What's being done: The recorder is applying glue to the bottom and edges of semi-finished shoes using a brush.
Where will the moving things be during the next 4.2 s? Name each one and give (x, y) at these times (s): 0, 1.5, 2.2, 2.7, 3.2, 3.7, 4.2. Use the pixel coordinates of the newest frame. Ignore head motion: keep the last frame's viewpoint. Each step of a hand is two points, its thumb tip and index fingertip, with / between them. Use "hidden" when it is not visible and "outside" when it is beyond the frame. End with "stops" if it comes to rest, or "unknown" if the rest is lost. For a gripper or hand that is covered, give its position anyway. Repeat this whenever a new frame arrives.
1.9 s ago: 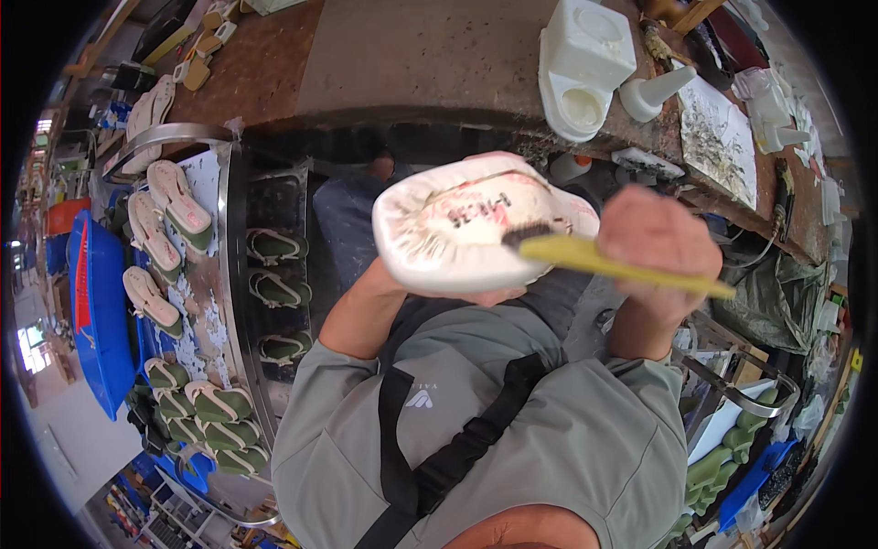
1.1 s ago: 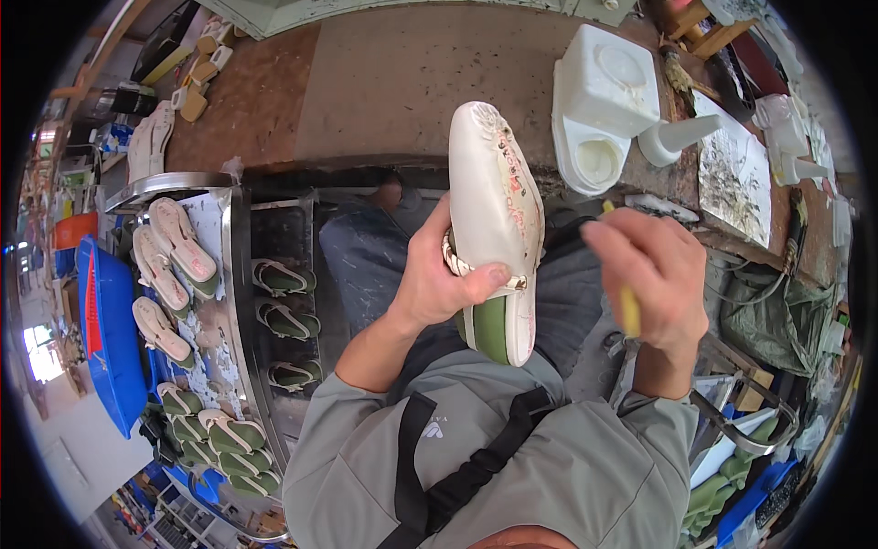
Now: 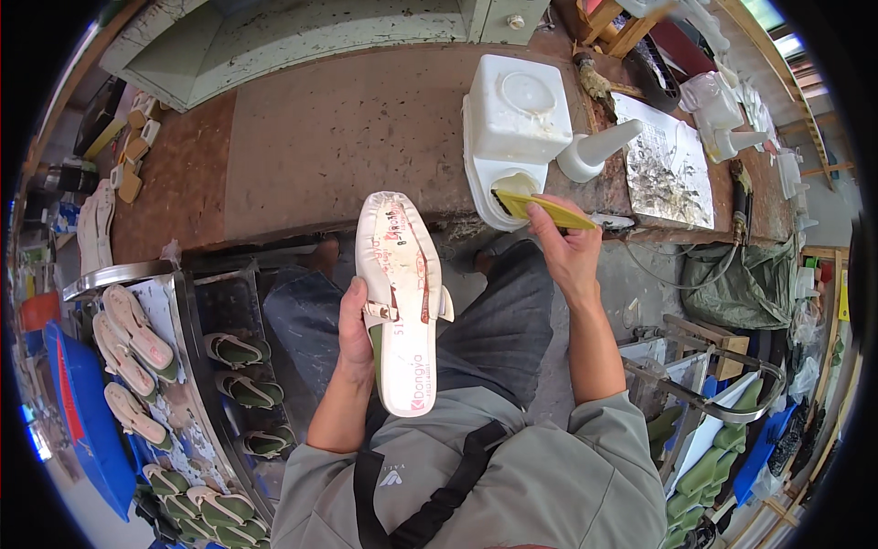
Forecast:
yellow glue brush: (545, 209) (541, 404) (543, 454) (548, 452) (555, 466) stops
cream and green shoe with red print: (402, 302) (438, 387) (441, 417) (442, 415) (433, 419) (439, 429) (435, 440)
left hand: (353, 277)/(401, 252) (417, 451)/(411, 315) (415, 456)/(415, 322) (404, 430)/(410, 316) (388, 426)/(400, 321) (391, 439)/(400, 329) (387, 457)/(397, 344)
right hand: (533, 209)/(533, 200) (535, 417)/(536, 382) (551, 469)/(545, 440) (540, 460)/(544, 441) (548, 470)/(548, 455) stops

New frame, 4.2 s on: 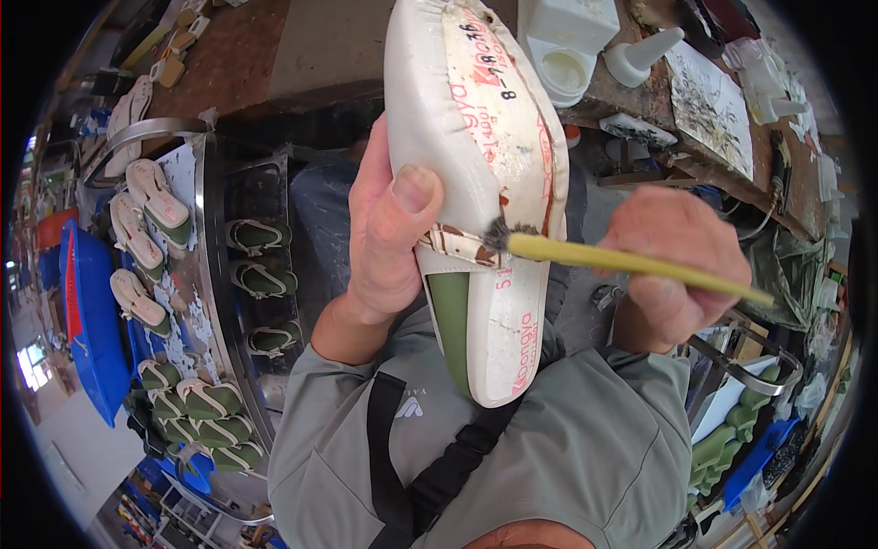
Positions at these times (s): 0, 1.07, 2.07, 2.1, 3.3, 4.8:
yellow glue brush: (631, 264) (597, 293) (590, 374) (593, 338) (625, 20) (754, 311)
cream and green shoe with red print: (480, 203) (377, 161) (414, 149) (411, 150) (438, 172) (463, 299)
left hand: (422, 173)/(448, 100) (295, 211)/(314, 136) (291, 135)/(335, 82) (296, 129)/(347, 83) (362, 239)/(415, 118) (375, 279)/(498, 184)
right hand: (621, 279)/(625, 242) (592, 324)/(617, 284) (573, 386)/(574, 373) (580, 378)/(579, 363) (594, 63)/(576, 8) (743, 333)/(745, 278)

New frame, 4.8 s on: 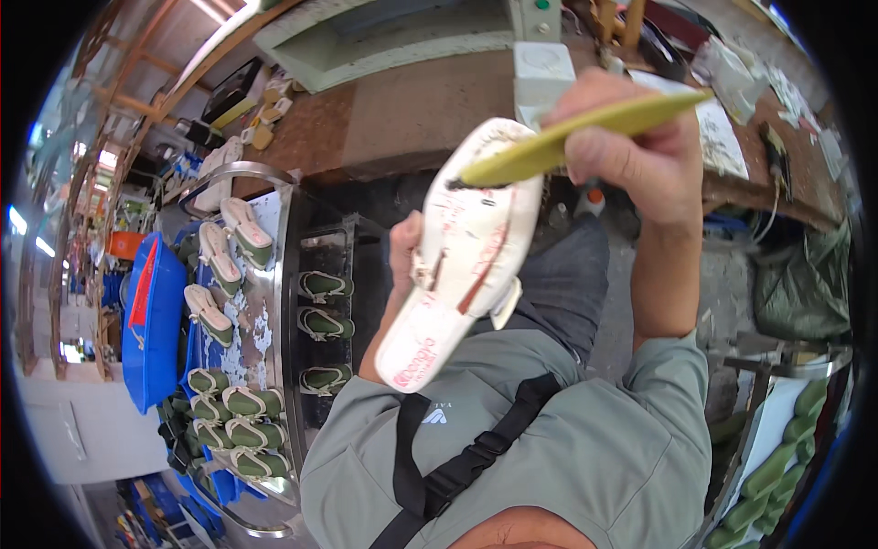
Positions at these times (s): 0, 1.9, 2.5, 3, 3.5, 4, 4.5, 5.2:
yellow glue brush: (579, 137) (466, 33) (471, 182) (443, 152) (442, 164) (590, 121) (600, 126) (580, 145)
cream and green shoe with black writing: (325, 287) hidden (343, 289) (366, 276) (424, 260) (427, 139) (457, 129) (476, 156)
left hand: (405, 219)/(484, 186) (338, 101)/(338, 98) (337, 274)/(333, 286) (385, 309)/(407, 279) (436, 322)/(507, 278) (480, 208)/(456, 143) (490, 148)/(457, 120) (450, 178)/(457, 170)
right hand: (578, 149)/(556, 124) (456, 31)/(462, 32) (472, 178)/(466, 176) (442, 154)/(436, 147) (440, 164)/(429, 153) (593, 118)/(586, 116) (601, 122)/(597, 121) (574, 145)/(573, 140)

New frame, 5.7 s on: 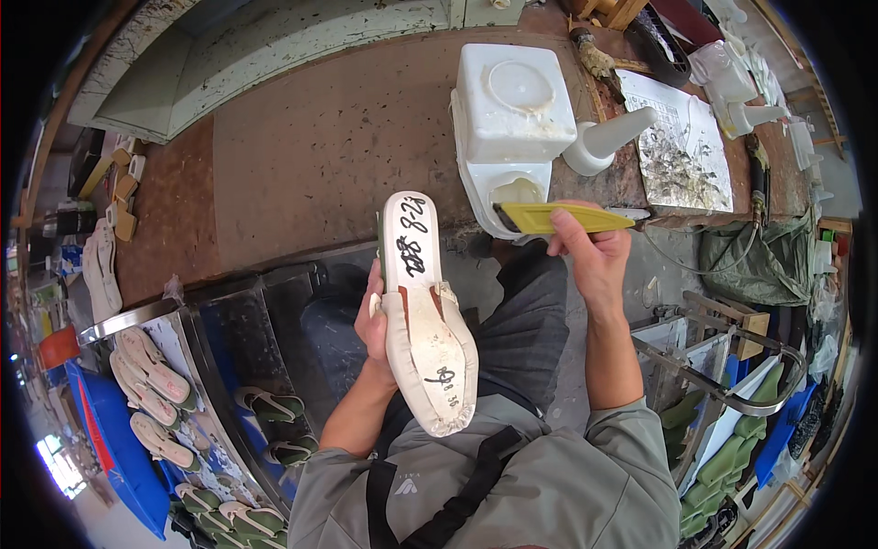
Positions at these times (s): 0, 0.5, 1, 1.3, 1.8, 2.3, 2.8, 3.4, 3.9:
yellow glue brush: (564, 218) (555, 296) (570, 454) (548, 512) (528, 541) (543, 544) (544, 543) (524, 547) (529, 531)
cream and green shoe with black writing: (424, 313) (449, 374) (446, 455) (448, 471) (445, 474) (458, 467) (457, 466) (438, 466) (420, 449)
left hand: (367, 300)/(386, 256) (396, 385)/(432, 295) (412, 483)/(432, 394) (405, 487)/(415, 405) (387, 490)/(389, 419) (385, 471)/(387, 401) (389, 480)/(383, 409) (415, 459)/(372, 456) (422, 411)/(365, 469)
right hand: (553, 215)/(547, 210) (550, 298)/(545, 276) (569, 464)/(568, 426) (550, 526)/(548, 484) (529, 548)/(523, 527) outside/(547, 535) outside/(542, 527) (522, 548)/(522, 543) (537, 527)/(535, 522)

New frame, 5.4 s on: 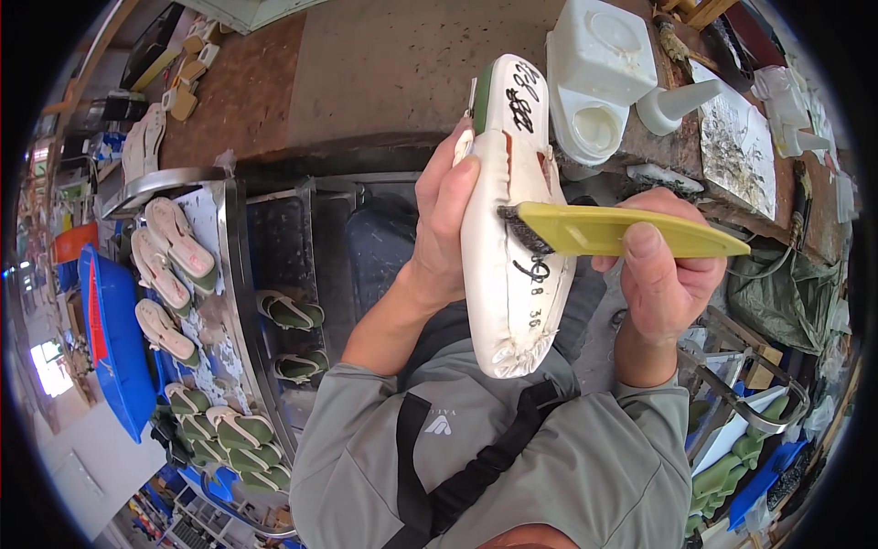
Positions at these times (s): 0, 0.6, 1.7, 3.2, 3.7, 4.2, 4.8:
yellow glue brush: (621, 231) (683, 216) (622, 237) (585, 467) (589, 462) (584, 474) (604, 448)
cream and green shoe with black writing: (513, 220) (503, 255) (509, 224) (530, 336) (533, 356) (540, 364) (532, 354)
left hand: (528, 197)/(474, 162) (509, 228)/(472, 187) (510, 193)/(462, 162) (536, 333)/(519, 244) (542, 370)/(549, 282) (546, 407)/(572, 301) (543, 369)/(547, 277)
right hand: (628, 231)/(618, 214) (708, 211)/(686, 194) (626, 237)/(616, 215) (579, 478)/(585, 459) (581, 465)/(587, 455) (575, 482)/(583, 473) (616, 452)/(612, 433)

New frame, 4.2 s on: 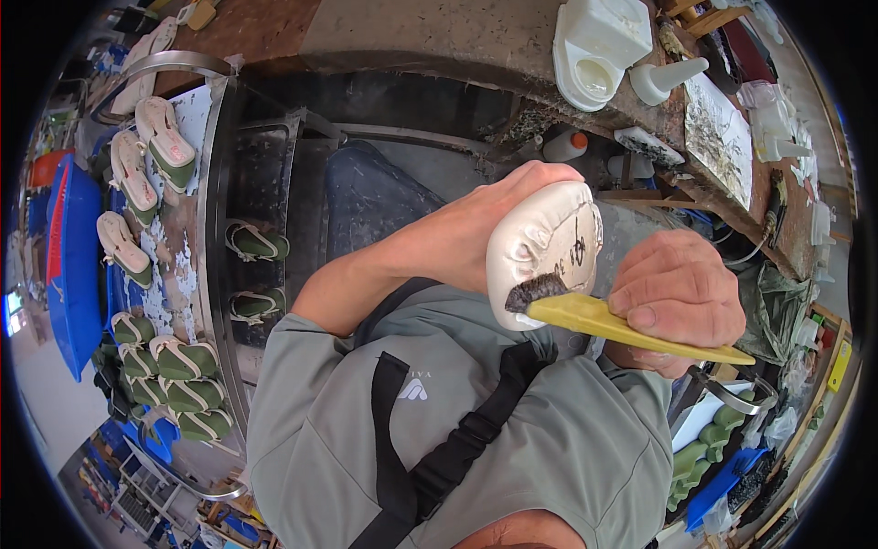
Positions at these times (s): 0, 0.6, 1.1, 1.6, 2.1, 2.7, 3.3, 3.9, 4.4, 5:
yellow glue brush: (628, 327) (654, 269) (652, 255) (640, 194) (629, 287) (647, 283) (652, 282) (652, 286) (609, 320) (683, 294)
cream and green shoe with black writing: (543, 253) (537, 237) (518, 197) (509, 199) (520, 221) (526, 229) (527, 224) (524, 227) (523, 203) (519, 182)
left hand: (550, 302)/(576, 191) (544, 263)/(558, 150) (521, 209)/(506, 93) (515, 213)/(485, 94) (528, 243)/(533, 128) (541, 261)/(560, 157) (549, 276)/(559, 168) (541, 268)/(555, 172) (543, 260)/(546, 148) (532, 262)/(573, 186)
right hand: (614, 349)/(631, 317) (669, 270)/(660, 246) (651, 293)/(648, 263) (644, 198)/(634, 174) (624, 311)/(628, 267) (648, 291)/(643, 251) (658, 319)/(659, 262) (660, 310)/(660, 262) (621, 336)/(639, 305) (649, 350)/(648, 310)

